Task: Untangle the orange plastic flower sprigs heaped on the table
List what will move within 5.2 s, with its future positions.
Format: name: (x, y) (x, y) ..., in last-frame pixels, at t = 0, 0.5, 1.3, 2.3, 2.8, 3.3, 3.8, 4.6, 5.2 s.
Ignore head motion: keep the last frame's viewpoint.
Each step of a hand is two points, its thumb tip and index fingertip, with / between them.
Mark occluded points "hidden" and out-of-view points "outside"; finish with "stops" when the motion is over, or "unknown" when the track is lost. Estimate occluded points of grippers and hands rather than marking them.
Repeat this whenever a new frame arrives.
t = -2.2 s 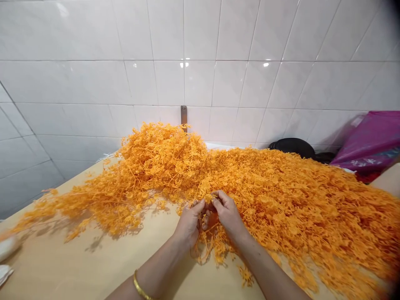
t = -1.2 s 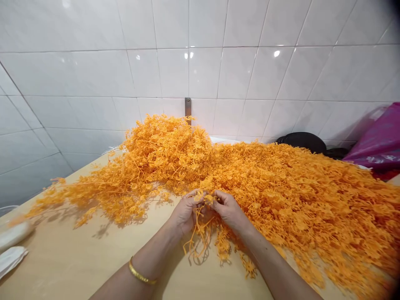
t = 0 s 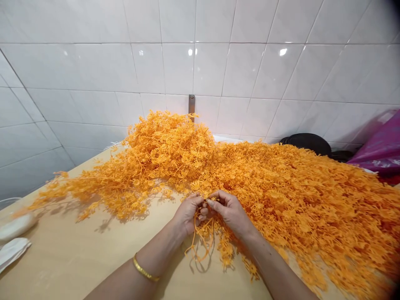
long orange plastic flower sprig: (202, 223) (202, 221) (208, 221) (206, 211) (203, 188) (233, 183) (185, 166) (199, 74) (188, 173)
left hand: (207, 201)/(203, 200) (207, 195)/(199, 198) (216, 199)/(206, 205) (216, 195)/(214, 204) (205, 187)/(207, 192) (230, 183)/(240, 194) (185, 158)/(177, 163) (208, 82)/(206, 92) (189, 134)/(192, 140)
right hand: (209, 199)/(208, 202) (224, 201)/(220, 194) (224, 190)/(226, 202) (236, 190)/(237, 198) (233, 205)/(238, 217) (307, 219)/(308, 231) unknown

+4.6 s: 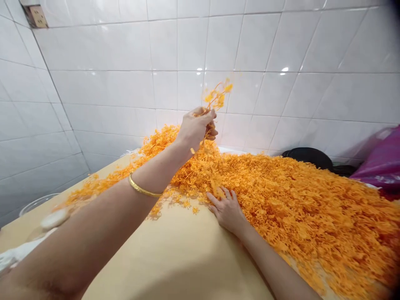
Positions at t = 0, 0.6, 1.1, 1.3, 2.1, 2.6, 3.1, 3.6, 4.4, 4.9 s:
long orange plastic flower sprig: (211, 107) (199, 178) (185, 199) (186, 202) (225, 215) (221, 219) (218, 231) (212, 222) stops
left hand: (217, 112)/(216, 118) (200, 147)/(203, 152) (183, 172)/(186, 174) (185, 177)/(189, 180) (224, 195)/(223, 199) (220, 197)/(220, 201) (225, 208)/(222, 210) (215, 198)/(211, 200) (216, 194)/(214, 199) (221, 198)/(216, 202)
right hand: (211, 206)/(207, 194) (219, 201)/(208, 197) (217, 218)/(214, 212) (224, 215)/(222, 214) (234, 195)/(232, 192) (236, 194)/(233, 195) (225, 204)/(220, 195) (231, 199)/(229, 199) (232, 197)/(233, 201) (231, 197)/(228, 200)

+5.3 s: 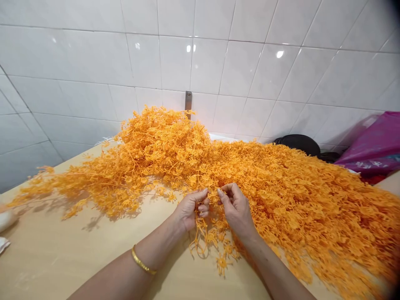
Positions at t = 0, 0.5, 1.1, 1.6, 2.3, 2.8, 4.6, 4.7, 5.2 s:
long orange plastic flower sprig: (202, 218) (203, 220) (202, 221) (199, 219) (204, 218) (199, 219) (205, 226) (204, 225) (190, 205)
left hand: (208, 190)/(205, 196) (208, 192)/(200, 200) (218, 197)/(208, 202) (205, 190)/(202, 198) (215, 191)/(208, 198) (209, 188)/(204, 196) (213, 190)/(212, 204) (212, 191)/(213, 205) (185, 164)/(197, 180)
right hand: (221, 191)/(222, 195) (257, 177)/(257, 182) (214, 196)/(222, 205) (228, 187)/(229, 185) (221, 187)/(222, 196) (230, 184)/(236, 196) (240, 182)/(240, 175) (235, 186)/(233, 178) (218, 195)/(217, 189)

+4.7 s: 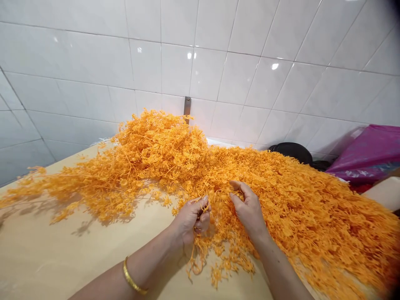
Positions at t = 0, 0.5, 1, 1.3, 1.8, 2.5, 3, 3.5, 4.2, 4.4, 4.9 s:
long orange plastic flower sprig: (199, 232) (186, 210) (151, 203) (155, 202) (224, 199) (188, 183) hidden hidden hidden hidden hidden
small orange plastic flower sprig: hidden hidden hidden hidden hidden hidden hidden hidden (209, 192) (196, 186) (206, 205)
left hand: (208, 196)/(209, 210) (182, 169)/(193, 185) (161, 167)/(171, 181) (140, 156)/(178, 177) (214, 158)/(238, 169) (183, 162)/(194, 168) unknown
right hand: (230, 192)/(229, 183) (214, 200)/(213, 195) (218, 201)/(214, 197) (213, 204)/(210, 203) (218, 210)/(210, 203) (224, 193)/(221, 201) (208, 214)/(199, 208) (228, 198)/(222, 187) (231, 196)/(223, 190) (226, 195)/(221, 189) (215, 198)/(212, 203)

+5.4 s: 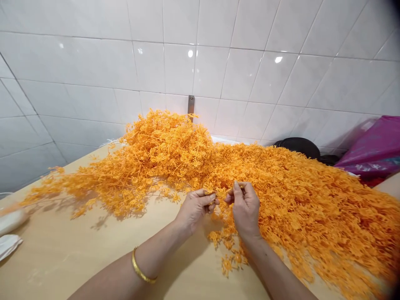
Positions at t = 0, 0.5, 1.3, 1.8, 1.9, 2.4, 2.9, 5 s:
small orange plastic flower sprig: (217, 201) (199, 200) (210, 209) (211, 211) (210, 210) (206, 201) (208, 200) hidden
spread pile of loose orange flower pieces: (301, 202) (301, 202) (301, 202) (301, 202) (301, 202) (301, 202) (301, 202) (338, 219)
left hand: (216, 196)/(212, 197) (204, 192)/(201, 193) (213, 202)/(212, 207) (215, 205)/(213, 209) (213, 206)/(212, 211) (204, 190)/(202, 191) (207, 191)/(205, 191) outside/(287, 296)
right hand: (241, 182)/(237, 188) (221, 187)/(220, 181) (224, 188)/(221, 185) (215, 190)/(216, 199) (220, 186)/(221, 194) (218, 192)/(216, 192) (211, 199)/(210, 203) (269, 243)/(275, 215)

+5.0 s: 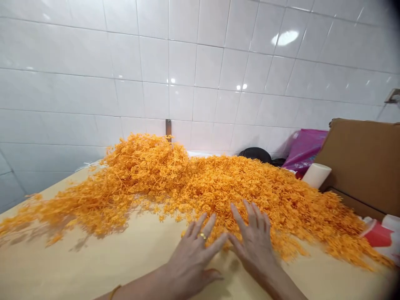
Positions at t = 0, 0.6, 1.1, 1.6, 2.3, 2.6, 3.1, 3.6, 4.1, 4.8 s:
spread pile of loose orange flower pieces: (262, 200) (262, 190) (244, 177) (238, 187) stops
left hand: outside/(232, 256) (229, 214)/(224, 199) (230, 202)/(225, 191) (226, 202)/(222, 195) (157, 207)/(152, 218) (159, 221)/(158, 226) (173, 255)/(170, 257) (108, 221)/(106, 235) (116, 195)/(116, 199) (137, 179)/(132, 185)
right hand: (230, 230)/(231, 207) (238, 205)/(242, 190) unknown

